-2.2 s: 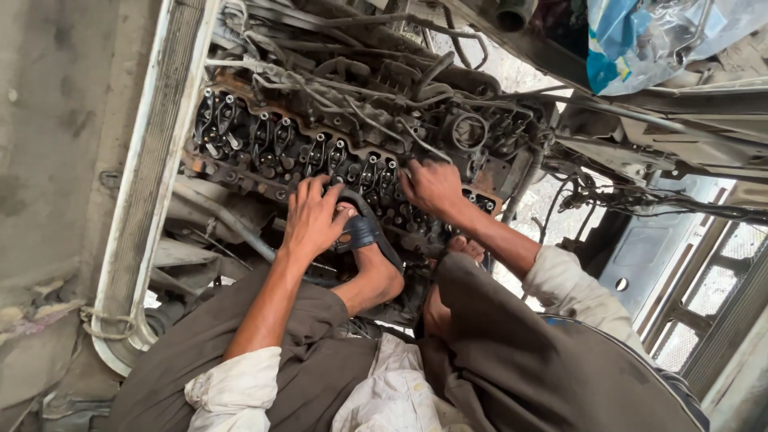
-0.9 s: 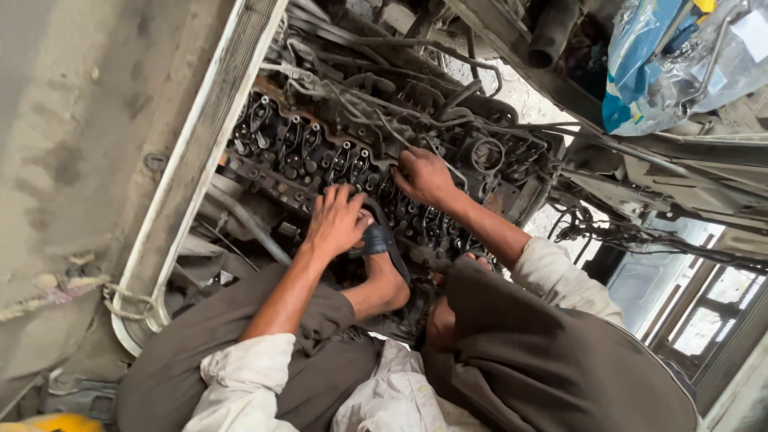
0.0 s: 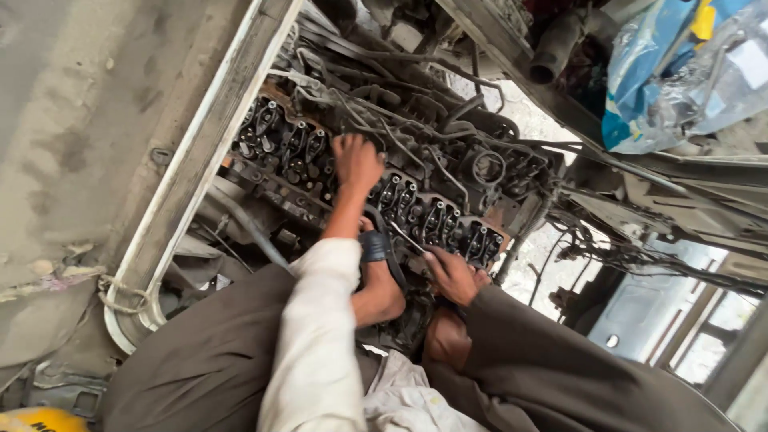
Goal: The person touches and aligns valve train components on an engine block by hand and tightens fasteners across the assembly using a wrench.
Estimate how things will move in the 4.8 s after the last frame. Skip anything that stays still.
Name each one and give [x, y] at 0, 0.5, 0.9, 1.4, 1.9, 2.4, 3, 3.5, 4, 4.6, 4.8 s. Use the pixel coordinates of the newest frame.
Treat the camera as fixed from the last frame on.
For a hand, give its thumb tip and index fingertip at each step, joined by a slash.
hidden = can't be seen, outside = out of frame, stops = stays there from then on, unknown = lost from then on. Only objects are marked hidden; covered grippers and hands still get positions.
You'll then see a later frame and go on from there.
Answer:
silver open-end wrench: [410, 240] [424, 252] [418, 250] [416, 251] [429, 235] [418, 168] [421, 163] [411, 161] [399, 143] [374, 114] [410, 160]
left hand: [384, 157]/[370, 150] [402, 162]/[379, 150] [398, 159]/[379, 155] [393, 153]/[381, 151] [393, 169]/[373, 155] [238, 120]/[178, 78] [267, 122]/[203, 78] [269, 129]/[205, 88] [272, 127]/[204, 86] [267, 130]/[199, 90] [266, 127]/[196, 85]
right hand: [426, 259]/[423, 250] [437, 267]/[433, 258] [433, 264]/[429, 255] [430, 265]/[426, 255] [448, 251]/[443, 240] [425, 183]/[424, 173] [435, 193]/[423, 174] [424, 189]/[415, 176] [396, 174]/[398, 167] [376, 140]/[381, 126] [426, 168]/[423, 161]

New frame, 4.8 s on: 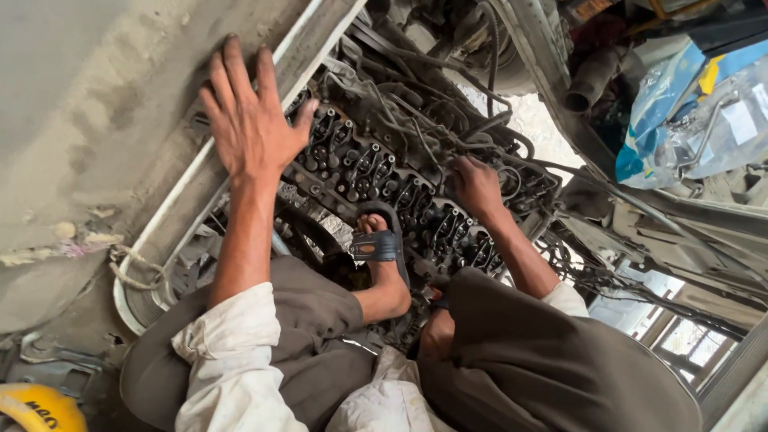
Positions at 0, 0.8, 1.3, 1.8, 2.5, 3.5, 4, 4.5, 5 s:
silver open-end wrench: [437, 160] [414, 126] [381, 99] [427, 143] [351, 104] [442, 258] stops
left hand: [311, 103]/[253, 50] [310, 100]/[251, 45] [314, 104]/[254, 51] [313, 100]/[256, 52] [312, 106]/[252, 58] [419, 165]/[398, 150] [409, 162]/[398, 161] [419, 164]/[398, 156] [407, 164]/[399, 164]
right hand: [452, 169]/[450, 162] [411, 152]/[412, 144] [386, 114]/[397, 109] [434, 160]/[436, 155] [358, 121]/[364, 116] [452, 279]/[447, 272] stops

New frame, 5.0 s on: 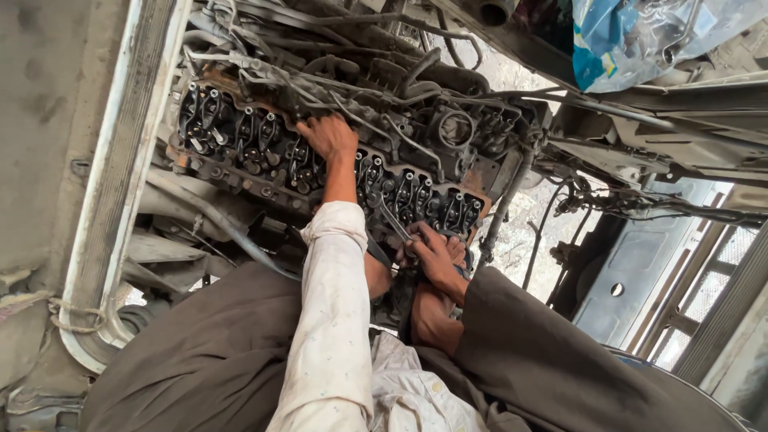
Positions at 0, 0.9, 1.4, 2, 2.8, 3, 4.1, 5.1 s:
silver open-end wrench: [396, 224] [398, 225] [403, 216] [385, 143] [357, 122] [289, 86] [397, 141] [367, 125]
left hand: [347, 131]/[338, 134] [349, 127]/[346, 136] [354, 123]/[341, 124] [189, 140]/[104, 98] [202, 137]/[114, 80] [204, 140]/[117, 82] [204, 140]/[124, 79] [203, 139]/[114, 80]
right hand: [412, 239]/[405, 236] [411, 240]/[405, 234] [420, 236]/[412, 229] [404, 165]/[393, 150] [375, 146]/[369, 135] [309, 111]/[306, 101] [397, 163]/[390, 153] [393, 159]/[384, 148]

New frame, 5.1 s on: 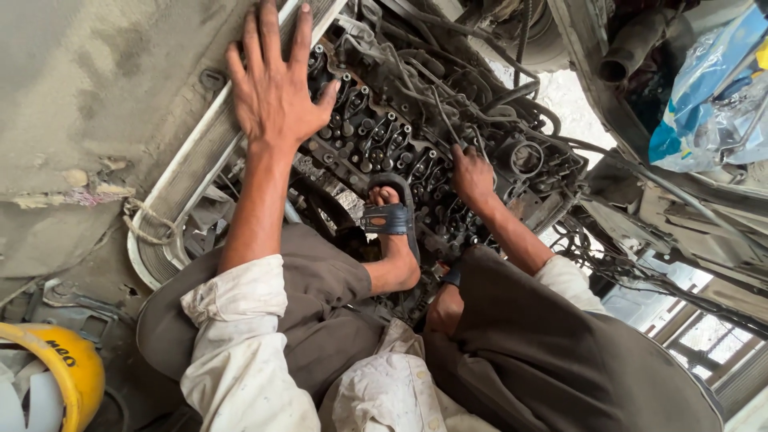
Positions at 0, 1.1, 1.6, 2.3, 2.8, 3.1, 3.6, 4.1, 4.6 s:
silver open-end wrench: [449, 127] [450, 215] [448, 212] [445, 212] [443, 211] [442, 211] [443, 211] [445, 214] [463, 192]
left hand: [333, 84]/[297, 6] [425, 135]/[411, 121] [431, 135]/[410, 122] [429, 134]/[410, 124] [427, 131]/[409, 122] [422, 128]/[414, 134] [426, 132]/[410, 126] [422, 136]/[412, 136] [435, 134]/[427, 114]
right hand: [460, 164]/[456, 152] [444, 233]/[449, 242] [444, 232]/[448, 243] [443, 231]/[446, 238] [442, 228]/[446, 235] [440, 230]/[445, 236] [442, 230]/[446, 235] [442, 232]/[447, 237] [477, 215]/[478, 201]

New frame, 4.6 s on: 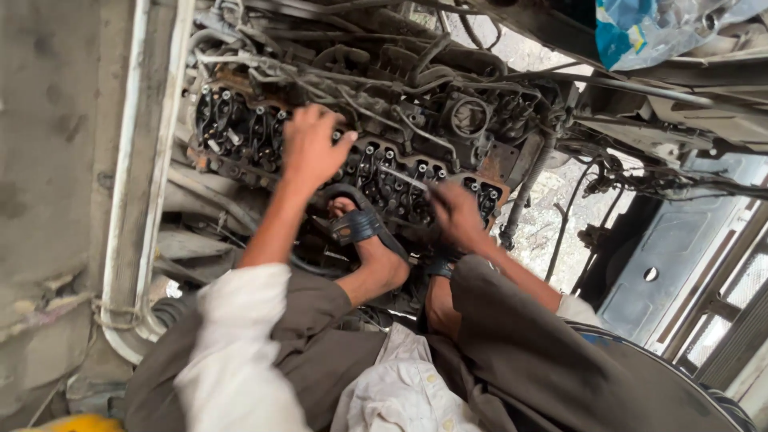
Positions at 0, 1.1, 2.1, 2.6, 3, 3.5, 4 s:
silver open-end wrench: [408, 180] [375, 125] [306, 100] [378, 131] [347, 112] [282, 100] [366, 134]
left hand: [352, 137]/[337, 120] [188, 141]/[97, 105] [196, 142]/[102, 106] [186, 143]/[93, 108] [189, 144]/[90, 113] [191, 148]/[92, 115] [182, 141]/[85, 109]
right hand: [430, 198]/[427, 183] [395, 155]/[382, 136] [312, 125]/[322, 113] [405, 154]/[399, 145] [365, 140]/[360, 133] [299, 114]/[299, 100] [391, 149]/[384, 139]

